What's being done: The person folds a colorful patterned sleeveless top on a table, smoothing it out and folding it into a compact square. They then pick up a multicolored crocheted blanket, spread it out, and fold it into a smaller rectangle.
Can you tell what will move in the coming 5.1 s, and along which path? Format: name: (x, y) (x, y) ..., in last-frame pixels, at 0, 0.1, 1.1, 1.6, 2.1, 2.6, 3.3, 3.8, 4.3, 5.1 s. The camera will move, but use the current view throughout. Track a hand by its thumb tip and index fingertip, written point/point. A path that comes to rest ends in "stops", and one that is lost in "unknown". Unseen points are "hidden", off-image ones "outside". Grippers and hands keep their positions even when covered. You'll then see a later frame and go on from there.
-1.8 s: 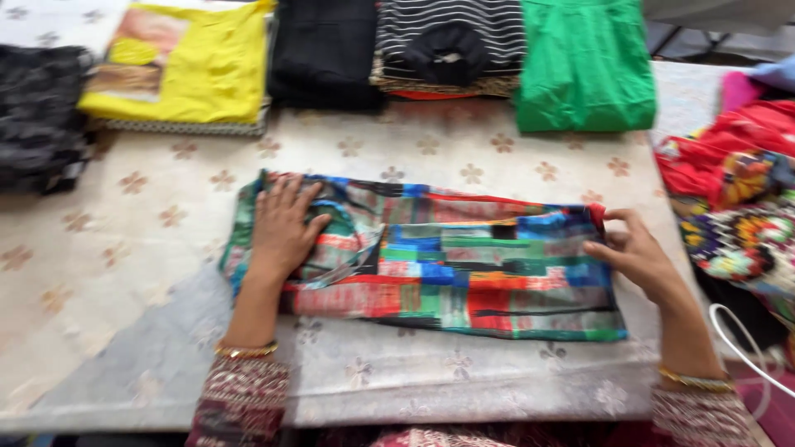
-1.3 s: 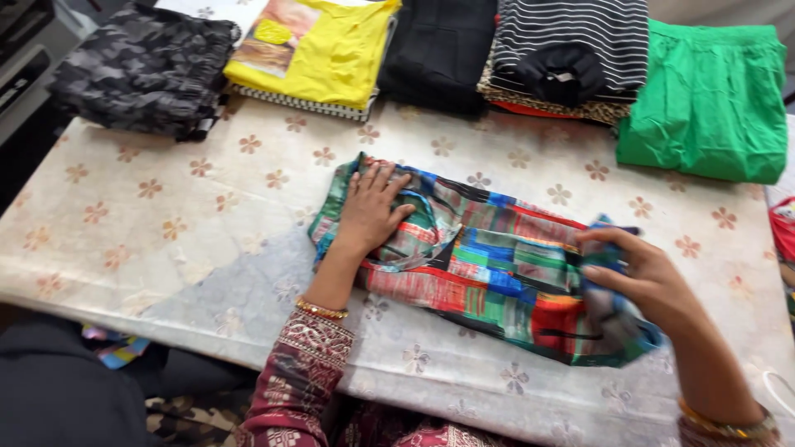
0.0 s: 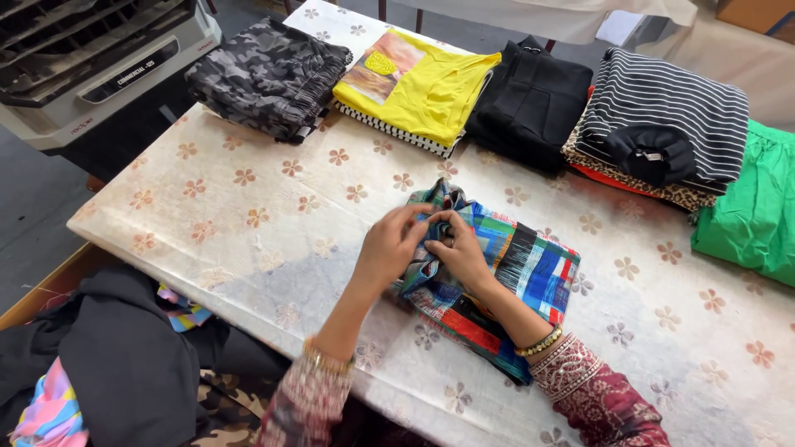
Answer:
colorful patterned sleeveless top: (494, 279) (496, 278) (485, 275) (470, 281) (474, 279) (476, 281) (482, 263) (661, 207) (686, 327) (687, 354)
left hand: (424, 225)/(426, 207) (443, 199)/(439, 190) (406, 236)/(397, 231) (375, 278)/(371, 257) (381, 282)/(382, 238) (409, 262)/(388, 263) (420, 235)/(407, 226) (615, 120)/(639, 108) (626, 354)/(645, 357) (599, 404)/(606, 384)
right hand: (426, 244)/(431, 221) (427, 244)/(433, 219) (414, 240)/(415, 209) (439, 219)/(416, 184) (428, 210)/(424, 180) (426, 214)/(428, 194) (511, 197)/(505, 176) (744, 183)/(762, 162) (726, 445)/(722, 423) (594, 414)/(610, 354)

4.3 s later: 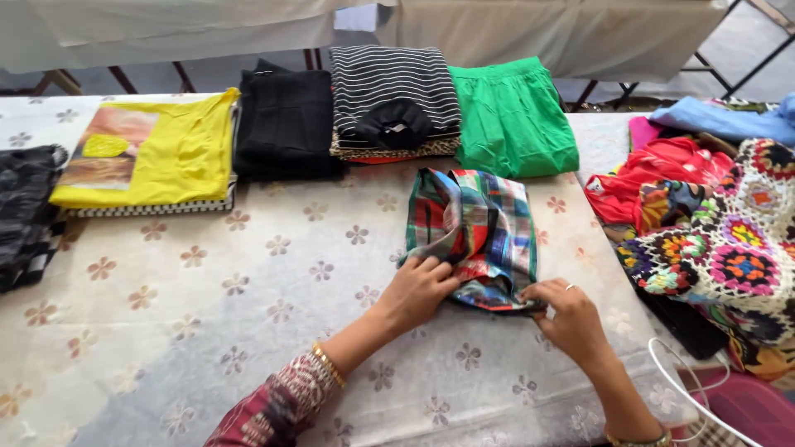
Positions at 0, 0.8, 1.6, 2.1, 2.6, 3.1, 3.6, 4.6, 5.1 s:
colorful patterned sleeveless top: (472, 242) (480, 263) (482, 260) (481, 270) (483, 274) (487, 278) (486, 277) (479, 275) (475, 281)
left hand: (443, 290)/(456, 284) (443, 343)/(440, 324) (432, 208)/(448, 193) (427, 274)/(426, 262) (444, 312)/(413, 298) (426, 314)/(429, 290) (432, 306)/(424, 287) (451, 252)/(466, 240) (447, 310)/(462, 254)
right hand: (536, 311)/(525, 298) (447, 352)/(435, 296) (456, 350)/(436, 307) (462, 330)/(447, 305) (467, 319)/(458, 309) (473, 321)/(460, 298) (448, 362)/(429, 323) (460, 362)/(434, 324) (476, 318)/(463, 313)

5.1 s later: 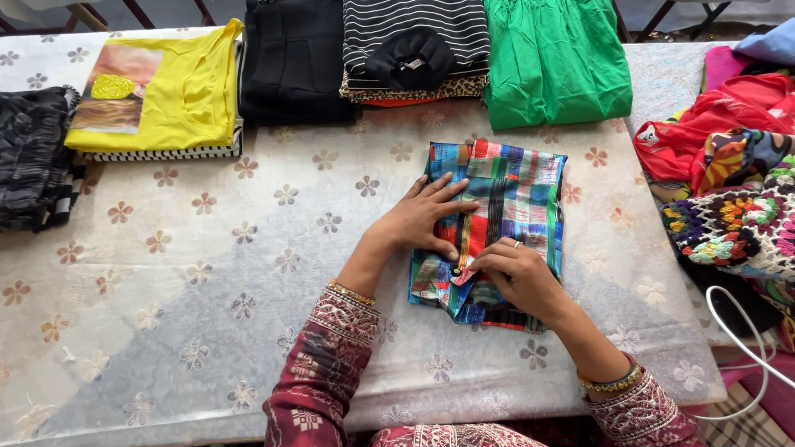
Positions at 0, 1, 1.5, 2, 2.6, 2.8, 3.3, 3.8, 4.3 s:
left hand: (457, 261)/(477, 203) (440, 273)/(472, 210) (442, 273)/(472, 212) (442, 270)/(473, 210) (442, 271)/(473, 208) (460, 244)/(470, 212) (456, 224)/(451, 199) (465, 231)/(470, 210) (471, 234)/(475, 208)
right hand: (486, 271)/(473, 265) (542, 275)/(533, 230) (549, 244)/(557, 209) (543, 174)/(552, 150) (544, 226)/(549, 188) (545, 233)/(556, 192) (539, 236)/(553, 200) (532, 246)/(530, 212) (534, 249)/(531, 210)

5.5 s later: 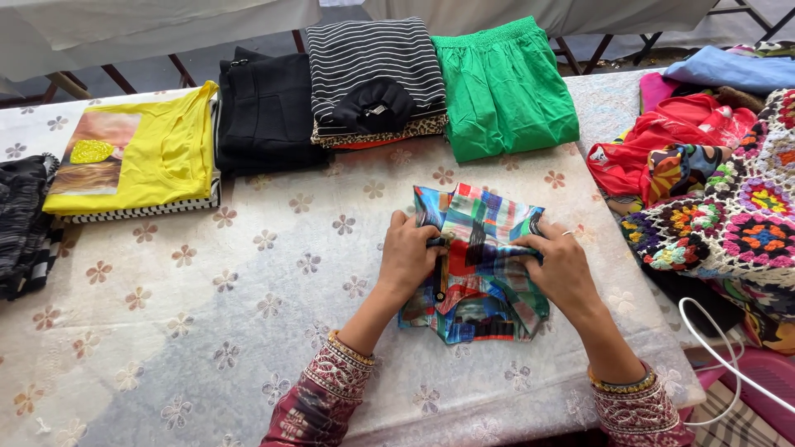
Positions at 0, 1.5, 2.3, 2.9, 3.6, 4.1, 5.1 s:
colorful patterned sleeveless top: (476, 261) (488, 255) (491, 251) (482, 247) (492, 253) (492, 250) (501, 224)
left hand: (441, 252)/(438, 235) (484, 218)/(486, 200) (487, 201)/(480, 200) (450, 192)/(448, 187) (453, 216)/(455, 198) (458, 221)/(438, 215) (463, 222)/(479, 178)
right hand: (516, 260)/(513, 242) (533, 238)/(533, 215) (541, 228)/(545, 220) (476, 269)/(475, 228) (492, 253)/(481, 224) (516, 246)/(533, 217) (541, 227)/(530, 213)

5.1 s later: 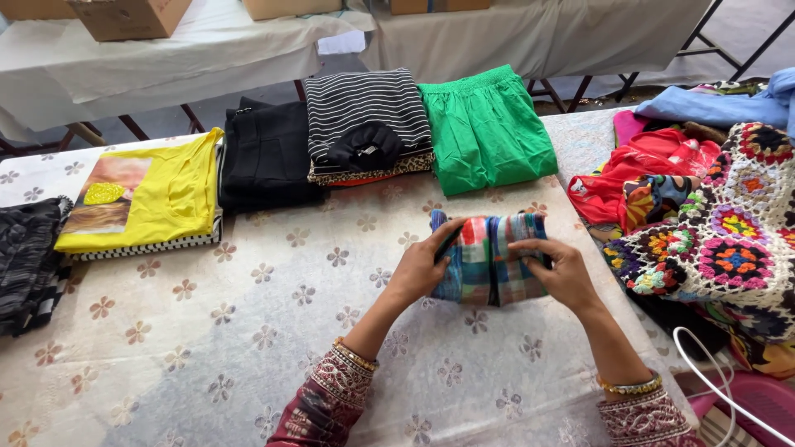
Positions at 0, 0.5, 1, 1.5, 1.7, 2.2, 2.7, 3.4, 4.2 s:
colorful patterned sleeveless top: (489, 258) (511, 127) (494, 137) (501, 134) (487, 139) stops
multicolored crocheted blanket: (720, 233) (720, 233) (720, 233) (720, 233) (720, 233) (741, 235) (667, 241) (456, 322) (302, 286)
left hand: (449, 257)/(462, 215) (468, 136)/(472, 104) (504, 156)/(506, 127) (510, 176)/(506, 136) (454, 236)/(457, 191) (356, 303)/(358, 258) (357, 300)/(359, 266) (407, 387)/(412, 290) (111, 338)/(163, 282)
right hand: (525, 261)/(514, 247) (545, 125)/(538, 106) (501, 140)/(501, 119) (512, 146)/(520, 119) (582, 162)/(594, 146) (751, 245)/(775, 259) (647, 196)/(660, 198) (516, 362)/(500, 297) (264, 400)/(192, 375)

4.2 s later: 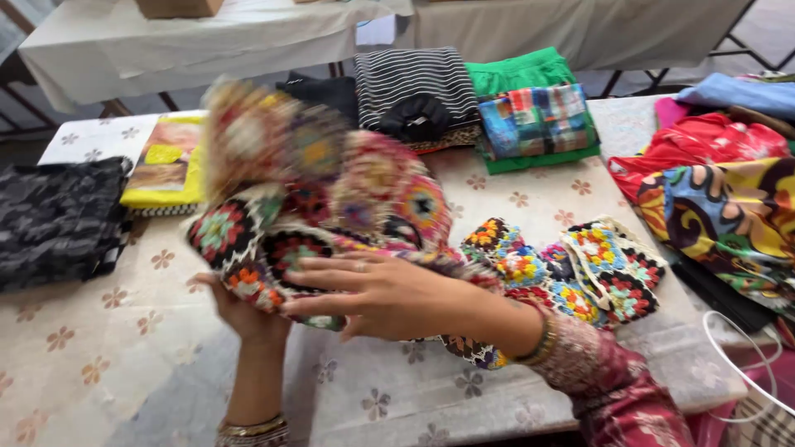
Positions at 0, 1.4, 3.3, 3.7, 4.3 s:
multicolored crocheted blanket: (373, 236) (365, 275) hidden (364, 270) (333, 245)
left hand: (197, 275)/(239, 230) (104, 296)/(52, 282) (361, 231)/(362, 208) (268, 230)/(270, 205) (249, 195)/(249, 186)
right hand: (345, 330)/(293, 297) (656, 215)/(663, 201) unknown

